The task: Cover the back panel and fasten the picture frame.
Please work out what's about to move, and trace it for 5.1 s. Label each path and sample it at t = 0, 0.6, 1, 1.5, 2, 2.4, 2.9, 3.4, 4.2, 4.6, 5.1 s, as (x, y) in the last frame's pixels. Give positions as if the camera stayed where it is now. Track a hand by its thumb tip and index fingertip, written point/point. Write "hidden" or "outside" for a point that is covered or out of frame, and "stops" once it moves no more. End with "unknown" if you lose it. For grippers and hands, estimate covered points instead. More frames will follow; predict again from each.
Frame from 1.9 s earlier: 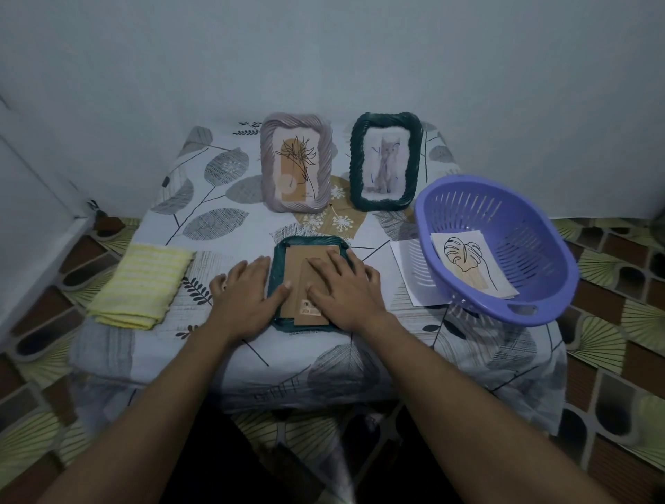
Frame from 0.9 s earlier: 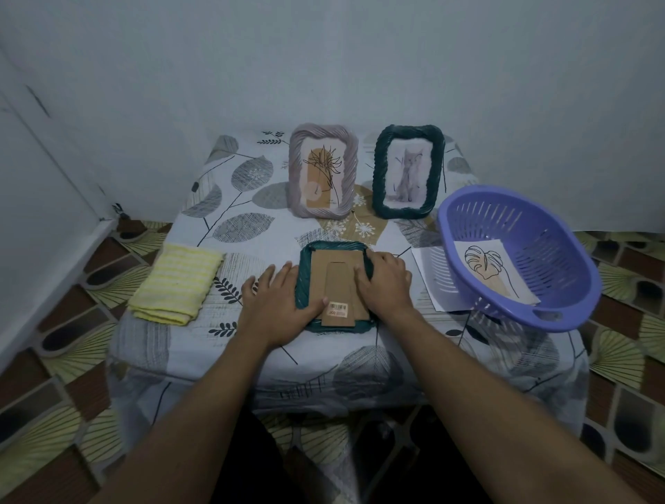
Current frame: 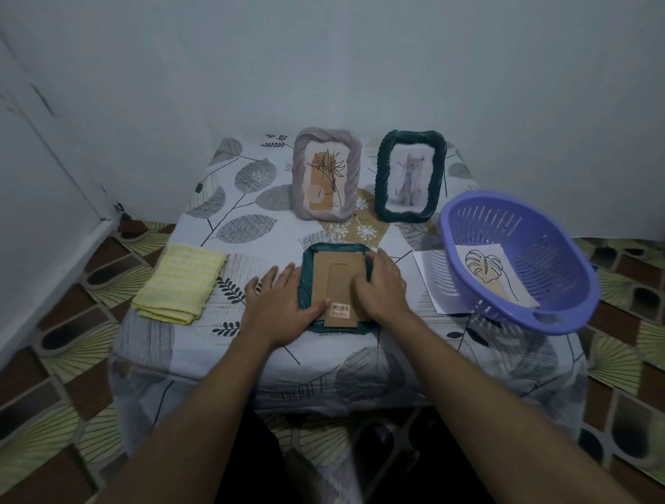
left hand: (328, 297)/(300, 263) (326, 303)/(314, 271) (322, 327)/(320, 302) (318, 322)/(320, 313) (316, 317)/(321, 306) (318, 315)/(320, 300) (306, 283)/(309, 274) (329, 297)/(300, 266) stops
right hand: (360, 271)/(366, 251) (343, 285)/(346, 261) (343, 285)/(346, 260) (344, 285)/(345, 260) (342, 285)/(345, 261) (343, 285)/(346, 260) (343, 285)/(346, 260) (343, 285)/(344, 262) (370, 310)/(382, 312) (368, 315)/(375, 316) (370, 315)/(365, 313)

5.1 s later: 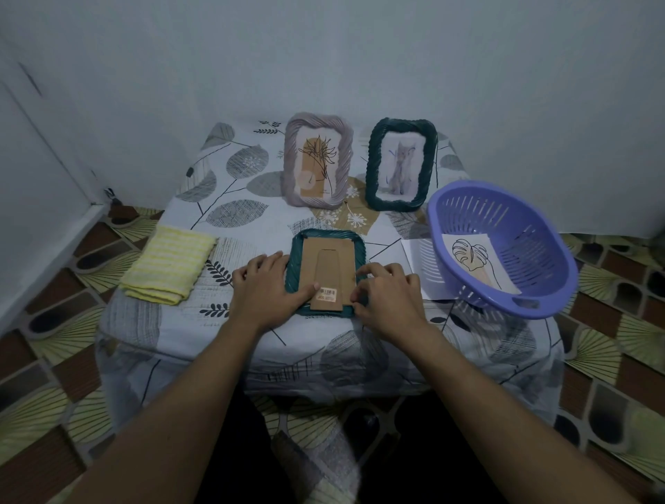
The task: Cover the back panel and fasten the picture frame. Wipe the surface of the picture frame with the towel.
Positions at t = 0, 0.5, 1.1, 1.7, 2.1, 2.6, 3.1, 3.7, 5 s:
dark green picture frame: (326, 272) (326, 272) (320, 272) (348, 256) (347, 271) (304, 280) (306, 280) (300, 287) (300, 287)
yellow striped towel: (169, 264) (169, 264) (169, 264) (169, 264) (169, 264) (169, 264) (169, 264) (169, 264) (227, 262)
left hand: (317, 282)/(289, 252) (316, 282)/(288, 252) (288, 268)/(290, 262) (354, 229)/(356, 217) (317, 253)/(324, 253) (263, 263)/(265, 273) (276, 274)/(271, 267) (230, 268)/(235, 258) (168, 256)/(173, 245)
right hand: (356, 299)/(352, 297) (356, 275)/(346, 261) (329, 278)/(330, 265) (371, 238)/(351, 249) (380, 241)/(342, 248) (338, 255)/(326, 254) (339, 254)/(342, 254) (269, 262)/(255, 248) (258, 172)/(249, 180)

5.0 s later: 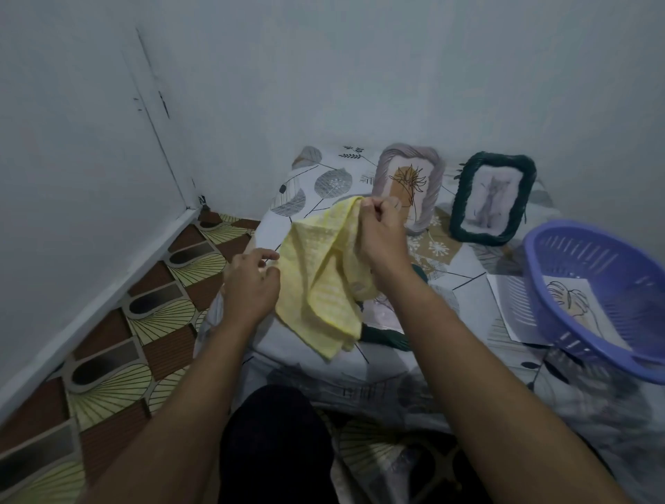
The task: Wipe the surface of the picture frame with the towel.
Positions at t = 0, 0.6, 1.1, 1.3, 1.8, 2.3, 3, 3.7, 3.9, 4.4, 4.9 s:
dark green picture frame: (384, 310) (384, 310) (388, 302) (388, 303) (386, 295) (407, 272) (416, 277) (438, 274) (459, 263) (439, 279) (442, 289)
yellow striped towel: (321, 275) (342, 292) (308, 311) (301, 310) (302, 309) (317, 278) (352, 251) (350, 252) (403, 278) (376, 271) (386, 288)
left hand: (275, 264)/(278, 254) (330, 244)/(325, 262) (306, 222)/(311, 230) (346, 250)/(342, 246) (351, 259)/(353, 267) (381, 254)/(381, 241) (429, 254)/(411, 226) (428, 262)/(422, 232) (457, 320)/(463, 294) (451, 262)/(436, 221) (458, 303)/(452, 252)
right hand: (368, 197)/(357, 204) (377, 207)/(371, 217) (417, 287)/(422, 282) (419, 288)/(426, 291) (412, 270)/(412, 274) (439, 259)/(417, 254) (453, 253)/(424, 254) (478, 247)/(446, 245) (504, 242)/(473, 237) (479, 255)/(447, 251) (479, 267)/(446, 265)

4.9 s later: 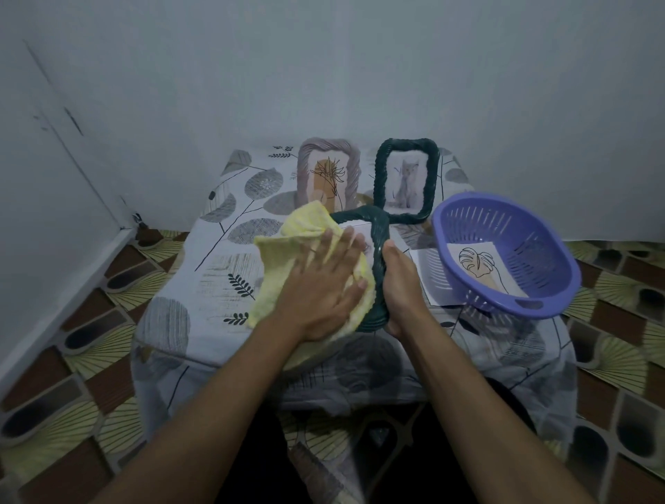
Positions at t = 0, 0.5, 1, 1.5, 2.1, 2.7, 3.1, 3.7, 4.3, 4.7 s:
dark green picture frame: (351, 268) (360, 265) (348, 270) (347, 274) (344, 271) (345, 277) (366, 271) (365, 274) (354, 284) (354, 270)
yellow striped towel: (306, 275) (313, 279) (302, 279) (311, 280) (313, 283) (318, 284) (330, 288) (334, 286) (312, 295) (325, 296)
left hand: (364, 278)/(356, 232) (371, 295)/(370, 246) (356, 260)/(333, 220) (338, 235)/(314, 200) (341, 234)/(311, 204) (320, 227)/(292, 207) (378, 299)/(364, 254) (362, 298)/(361, 255) (309, 226)/(300, 241) (329, 247)/(295, 224)
right hand: (385, 243)/(358, 246) (389, 242)/(362, 249) (382, 243)/(355, 248) (376, 242)/(355, 250) (371, 241)/(350, 245) (373, 251)/(354, 252) (394, 240)/(373, 252) (392, 245)/(371, 249) (397, 237)/(361, 253) (397, 243)/(361, 248)

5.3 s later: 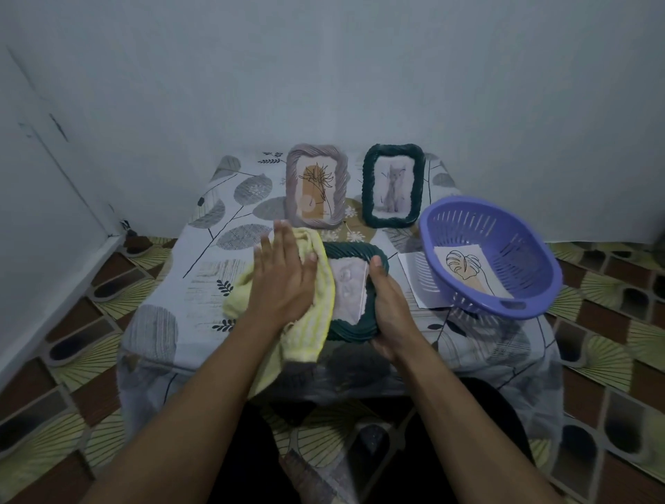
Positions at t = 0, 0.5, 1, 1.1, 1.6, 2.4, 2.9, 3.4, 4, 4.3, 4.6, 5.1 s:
dark green picture frame: (330, 290) (331, 281) (332, 290) (332, 290) (337, 280) (331, 290) (340, 293) (345, 291) (350, 288) (367, 281) (352, 313) (333, 269)
yellow striped towel: (294, 310) (298, 305) (313, 315) (306, 315) (302, 313) (308, 293) (318, 305) (336, 306) (331, 301) (339, 307) (327, 311) (312, 294)
left hand: (310, 254)/(283, 225) (311, 254)/(292, 218) (349, 271)/(345, 230) (333, 268)/(329, 237) (283, 248)/(281, 267) (318, 233)/(280, 207) (329, 241)/(316, 222) (373, 286)/(371, 241) (338, 250)/(316, 215) (352, 303)/(339, 258) (335, 259)/(317, 235) (273, 246)/(273, 266)
right hand: (371, 260)/(341, 266) (372, 249)/(343, 259) (367, 253)/(342, 255) (369, 253)/(342, 260) (393, 244)/(354, 245) (357, 251)/(332, 258) (367, 246)/(339, 255) (383, 244)/(357, 254) (379, 242)/(353, 252) (394, 238)/(368, 248) (362, 255)/(340, 271) (395, 246)/(356, 245)

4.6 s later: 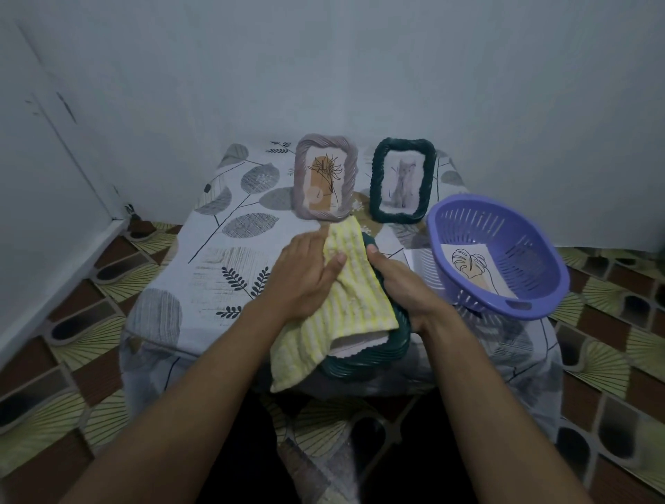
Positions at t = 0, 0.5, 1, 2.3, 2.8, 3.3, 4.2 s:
dark green picture frame: (357, 306) (340, 260) (338, 260) hidden (338, 269) (338, 273) (355, 281)
yellow striped towel: (332, 302) (318, 285) (315, 278) (298, 285) (285, 305) (306, 289) (307, 301)
left hand: (342, 251)/(325, 226) (281, 235)/(279, 255) (355, 264)/(343, 218) (344, 237)/(319, 206) (318, 255)/(290, 221) (350, 267)/(344, 221) (329, 244)/(321, 241)
right hand: (370, 248)/(347, 263) (403, 241)/(365, 237) (381, 237)/(352, 240) (374, 230)/(344, 243) (398, 239)/(369, 245) (387, 239)/(358, 249) (390, 228)/(364, 240)

